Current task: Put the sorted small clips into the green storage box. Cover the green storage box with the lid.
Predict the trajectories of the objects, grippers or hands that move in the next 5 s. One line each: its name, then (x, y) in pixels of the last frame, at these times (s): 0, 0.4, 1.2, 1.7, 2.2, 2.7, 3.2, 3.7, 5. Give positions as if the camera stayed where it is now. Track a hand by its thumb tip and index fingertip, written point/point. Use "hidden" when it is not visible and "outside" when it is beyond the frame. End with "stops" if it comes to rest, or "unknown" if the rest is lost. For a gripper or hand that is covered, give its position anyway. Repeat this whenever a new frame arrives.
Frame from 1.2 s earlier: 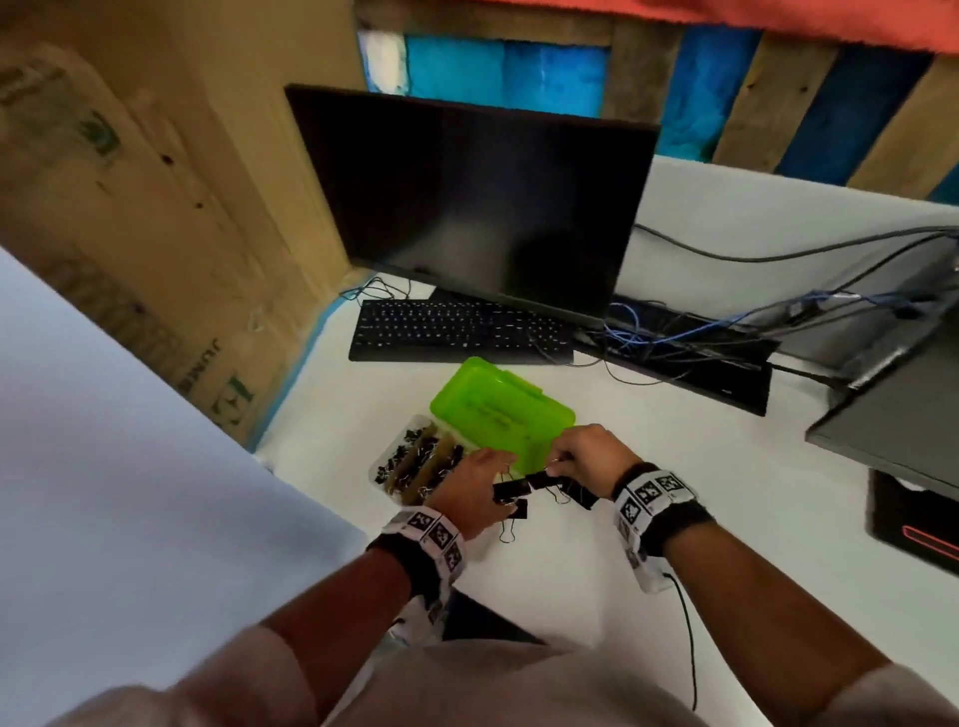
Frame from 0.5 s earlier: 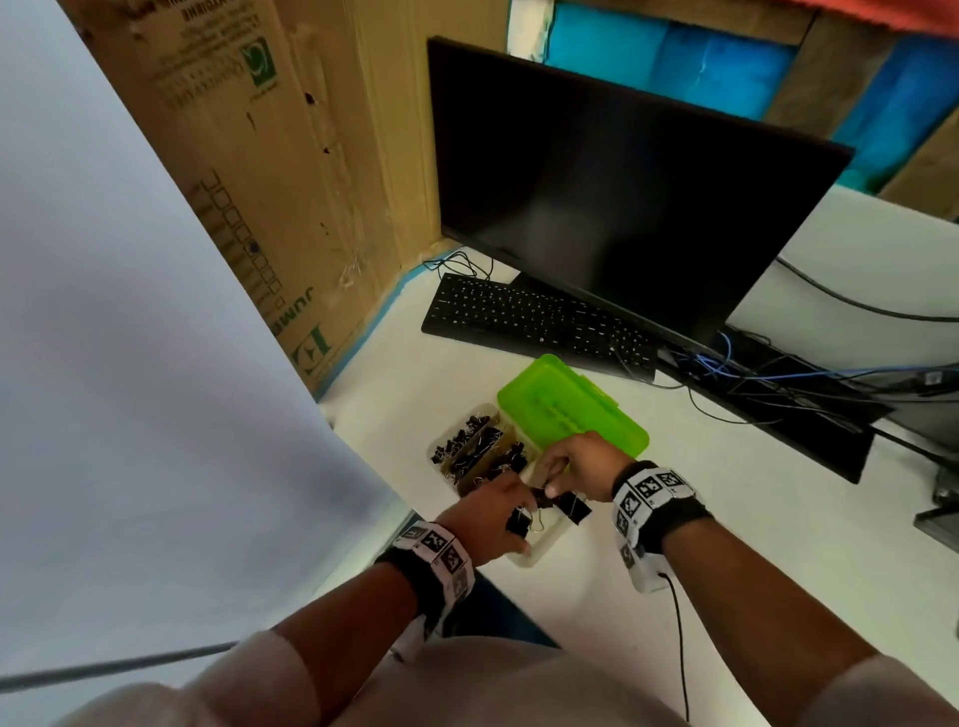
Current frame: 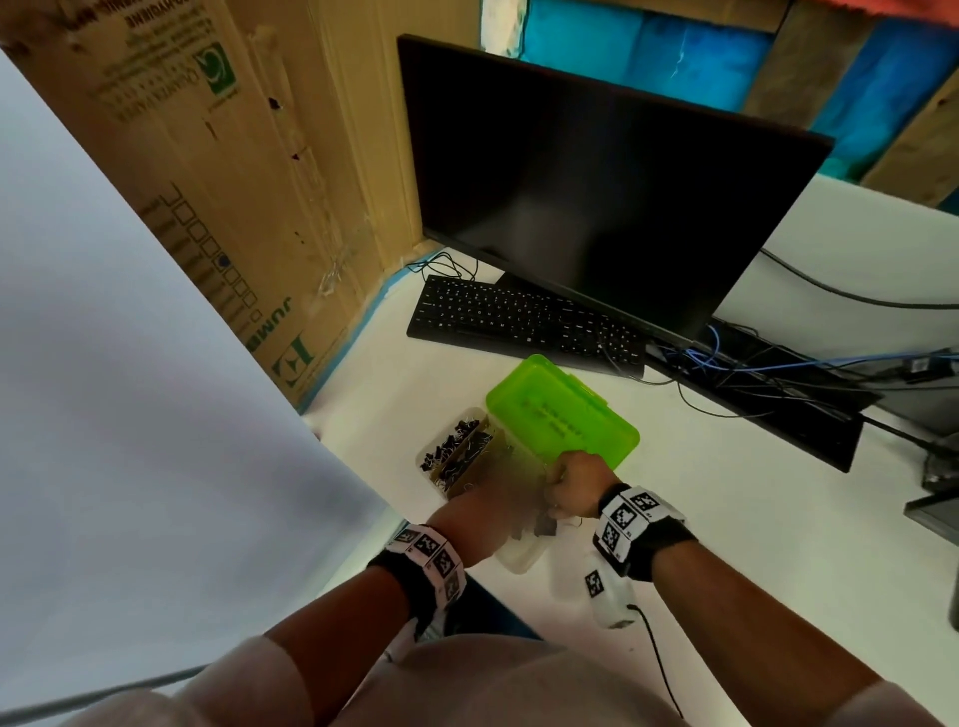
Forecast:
storage box with green hinged lid: (527, 454) (527, 454) (527, 454) (527, 459) (541, 464) (559, 464) (569, 467) (567, 501) (553, 501)
black binder clips: (512, 529) (513, 530) (513, 526) (573, 552) (573, 552) (573, 552) (573, 552) (573, 552) hidden
left hand: (507, 524)/(525, 515) (501, 528)/(506, 525) (500, 539)/(503, 541) (484, 457)/(485, 465) (454, 453)/(457, 448) (471, 482)/(485, 466) (481, 478)/(485, 470) (537, 540)/(536, 440) (576, 575)/(602, 532)
right hand: (551, 491)/(548, 490) (531, 508)/(540, 510) (560, 530)/(540, 506) (558, 495)/(559, 489) (596, 469)/(619, 466) (617, 451)/(642, 458) (684, 432)/(639, 443) (662, 531)/(645, 485) (647, 539)/(655, 517)

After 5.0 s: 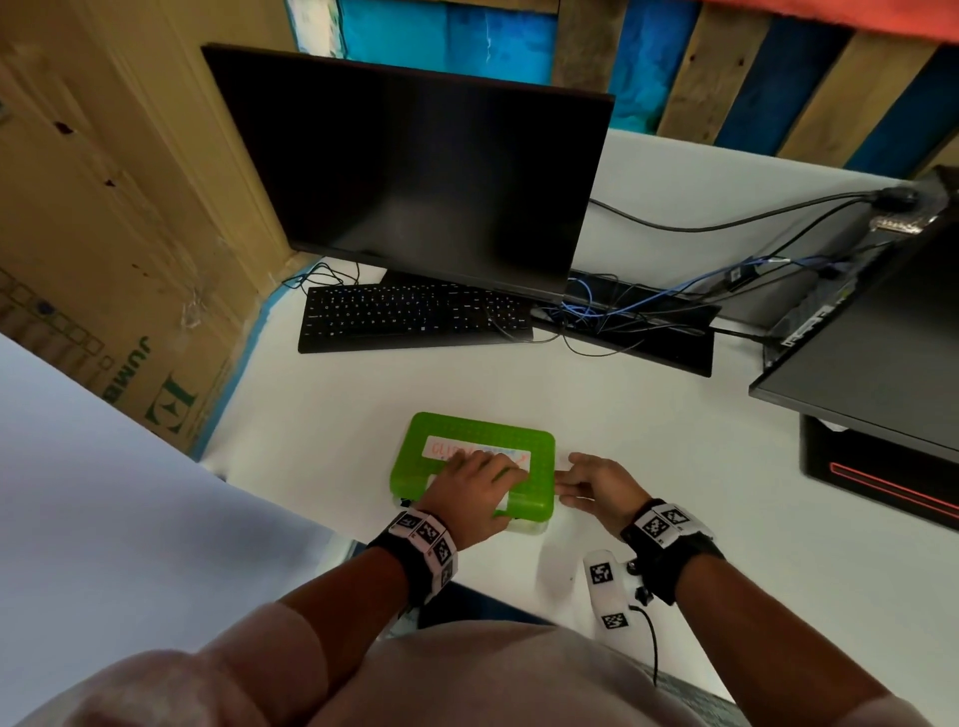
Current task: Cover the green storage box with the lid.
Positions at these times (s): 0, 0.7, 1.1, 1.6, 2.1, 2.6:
left hand: (507, 528)/(520, 482) (505, 536)/(519, 478) (434, 538)/(470, 490) (425, 546)/(459, 511) (424, 532)/(452, 513) (426, 537)/(448, 512)
right hand: (560, 476)/(566, 456) (524, 530)/(514, 467) (509, 517)/(496, 497) (509, 527)/(504, 507) (512, 532)/(507, 515) (516, 536)/(504, 508)

